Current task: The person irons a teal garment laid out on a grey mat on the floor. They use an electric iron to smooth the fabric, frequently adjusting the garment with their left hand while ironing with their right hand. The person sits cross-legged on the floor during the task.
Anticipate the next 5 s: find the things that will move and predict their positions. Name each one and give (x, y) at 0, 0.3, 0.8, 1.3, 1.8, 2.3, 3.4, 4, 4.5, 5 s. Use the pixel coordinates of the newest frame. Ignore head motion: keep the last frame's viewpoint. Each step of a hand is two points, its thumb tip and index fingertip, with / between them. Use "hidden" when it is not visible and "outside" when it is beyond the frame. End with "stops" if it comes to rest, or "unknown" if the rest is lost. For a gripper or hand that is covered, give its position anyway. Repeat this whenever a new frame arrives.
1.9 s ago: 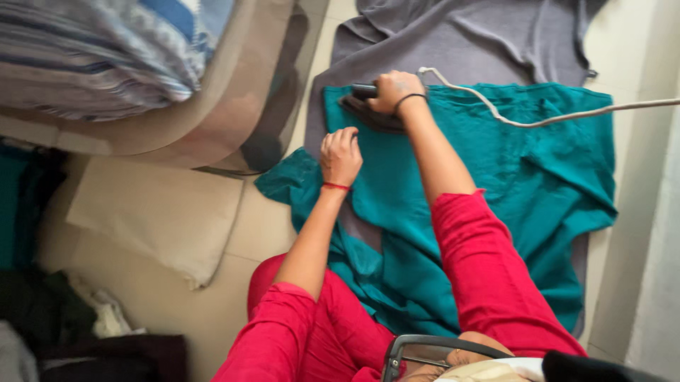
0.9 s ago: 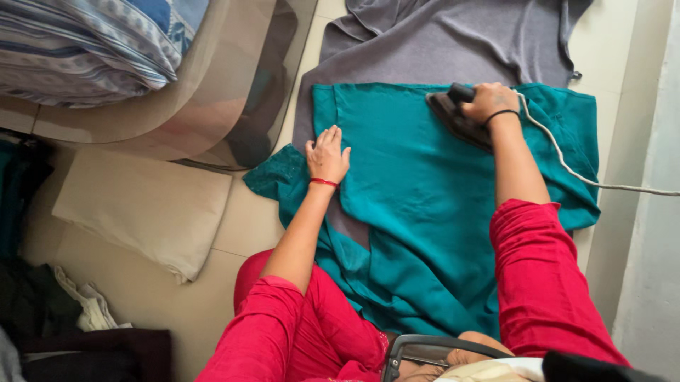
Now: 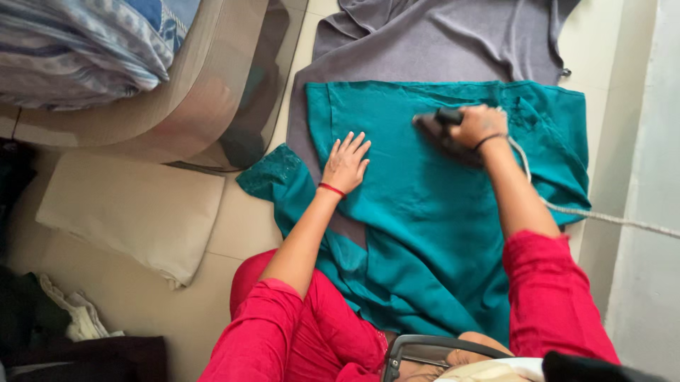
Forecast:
black electric iron: (450, 136) (463, 114) (449, 144) (441, 116) (417, 195) (381, 195) (370, 190) (403, 168) (377, 153) (378, 110)
left hand: (367, 162)/(369, 143) (366, 161)/(367, 145) (363, 160)/(364, 140) (362, 153)/(362, 140) (348, 145)/(351, 130) (336, 123)/(341, 119) (321, 118)/(333, 114) (310, 117)/(327, 109) (302, 119)/(319, 103) (352, 136)/(349, 121)
right hand: (450, 126)/(459, 118) (463, 102)/(470, 92) (447, 137)/(450, 123) (442, 103)/(449, 93) (414, 195)/(424, 188) (376, 197)/(386, 190) (368, 195)/(378, 187) (402, 163)/(410, 154) (377, 150)/(386, 142) (372, 98)/(387, 93)

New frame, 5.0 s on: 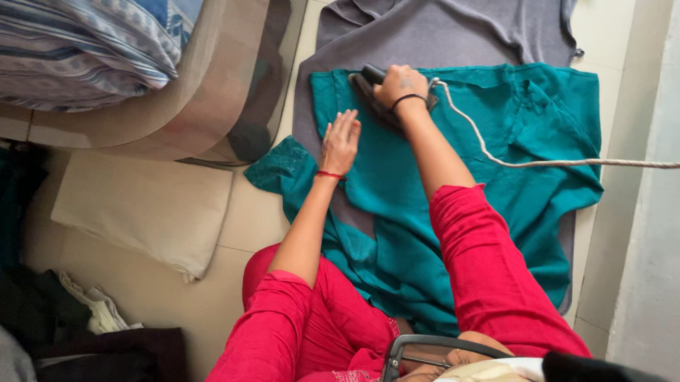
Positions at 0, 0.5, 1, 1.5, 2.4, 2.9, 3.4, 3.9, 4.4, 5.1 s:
black electric iron: (382, 98) (464, 106) (440, 100) (404, 99) (421, 205) (470, 166) (444, 186) (467, 148) (470, 160) (494, 184)
left hand: (357, 126)/(353, 111) (366, 133)/(352, 118) (364, 129)/(352, 116) (357, 131)/(345, 116) (344, 137)/(329, 135) (355, 144)/(335, 135) (348, 143)/(340, 145) (354, 141)/(347, 143) (358, 139)/(352, 139) (301, 134)/(298, 102)
right hand: (376, 86)/(392, 80) (465, 90)/(480, 84) (443, 89)/(450, 78) (406, 85)/(418, 79) (422, 197)/(429, 194) (476, 147)/(489, 148) (446, 174)/(456, 171) (475, 131)/(488, 132) (465, 138)/(470, 150) (495, 168)/(500, 177)

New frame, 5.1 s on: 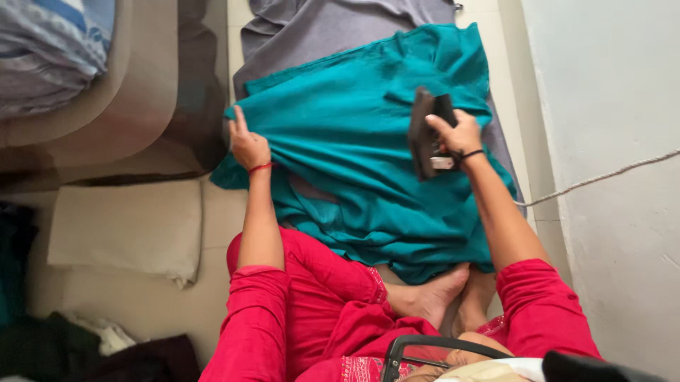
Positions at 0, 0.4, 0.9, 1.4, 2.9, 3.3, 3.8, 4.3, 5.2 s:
black electric iron: (433, 134) (465, 142) (491, 143) (502, 124) (403, 101) (394, 74) (383, 121) (380, 88) (369, 134)
left hand: (249, 135)/(236, 105) (271, 128)/(254, 110) (409, 72)/(410, 53) (450, 22)/outside (335, 284)/(366, 265) (369, 283)/(401, 254) (377, 315)/(406, 292) (298, 267)/(325, 266) (328, 136)/(306, 106)
right hand: (429, 118)/(438, 126) (467, 123)/(474, 132) (499, 128)/(502, 137) (511, 110)/(513, 121) (400, 70)/(412, 80) (390, 39)/(402, 50) (374, 95)/(390, 98) (372, 56)/(385, 64) (360, 111)/(372, 121)

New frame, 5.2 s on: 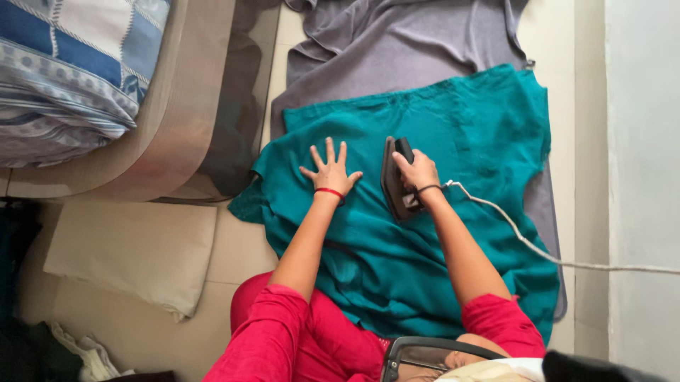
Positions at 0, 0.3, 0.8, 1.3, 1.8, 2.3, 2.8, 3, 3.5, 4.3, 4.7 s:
black electric iron: (402, 178) (402, 122) (402, 162) (387, 138) (444, 126) (391, 123) (428, 109) (458, 104) (430, 106) (449, 101) (477, 101)
left hand: (361, 175)/(342, 143) (360, 174)/(336, 138) (347, 166)/(330, 141) (346, 163)/(331, 136) (350, 159)/(336, 136) (362, 165)/(331, 134) (365, 165)/(330, 135) (365, 165)/(331, 135) (365, 167)/(333, 135) (362, 168)/(325, 134) (375, 174)/(356, 138)
right hand: (396, 155)/(405, 166) (396, 93)/(406, 105) (392, 138)/(406, 140) (376, 120)/(392, 118) (429, 107)/(447, 106) (380, 101)/(383, 103) (412, 92)/(424, 97) (448, 85)/(456, 88) (419, 86)/(427, 89) (445, 71)/(459, 82) (485, 57)/(494, 74)

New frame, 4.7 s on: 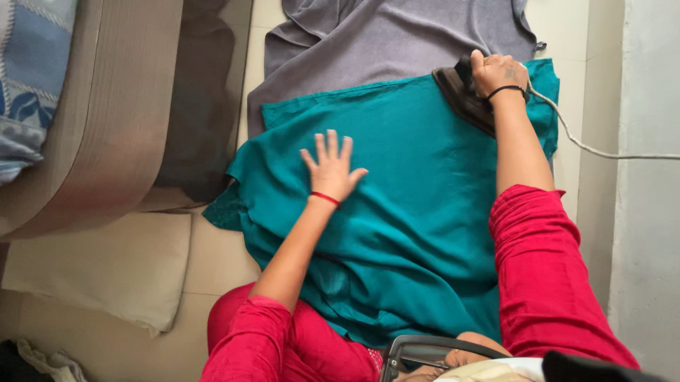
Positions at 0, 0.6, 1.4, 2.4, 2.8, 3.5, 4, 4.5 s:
black electric iron: (470, 95) (456, 146) (472, 178) (465, 186) (459, 191) (458, 128) (438, 188) (448, 149)
left hand: (366, 174)/(346, 137) (372, 205)/(380, 164) (387, 197)/(386, 174) (385, 202)/(378, 166) (396, 201)/(390, 169) (390, 215)/(381, 166) (381, 190)/(375, 164) (379, 200)/(371, 162)
right hand: (476, 50)/(487, 67) (452, 126)/(461, 134) (469, 163)/(473, 168) (460, 171)/(465, 175) (456, 177)/(463, 183) (463, 87)/(463, 104) (447, 155)/(441, 169) (475, 106)/(463, 127)

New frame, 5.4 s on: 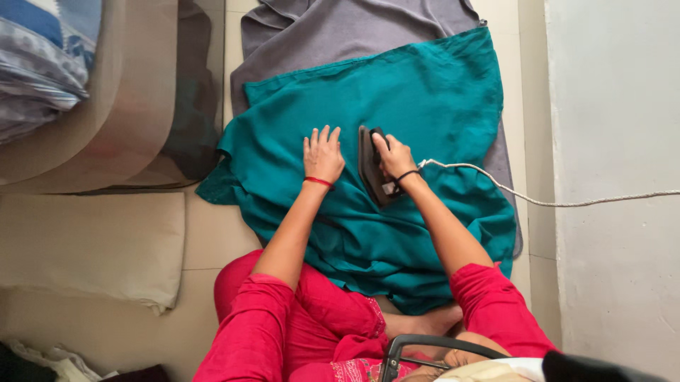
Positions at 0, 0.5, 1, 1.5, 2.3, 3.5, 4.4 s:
black electric iron: (378, 166) (461, 116) (447, 158) (508, 165) (535, 176) (513, 204) (511, 202)
teal garment: (363, 175) (363, 175) (364, 167) (355, 194) (361, 219) (372, 200) (361, 188)
left hand: (337, 144)/(336, 127) (353, 148)/(346, 128) (374, 195)/(384, 189) (303, 185)/(311, 184) (421, 277)/(426, 265) (430, 273)/(439, 272) (428, 220)/(419, 219)
right hand: (375, 135)/(380, 151) (480, 74)/(473, 95) (450, 120)/(449, 138) (513, 145)/(514, 143) (518, 177)/(531, 173) (480, 206)/(514, 211) (423, 226)/(424, 223)

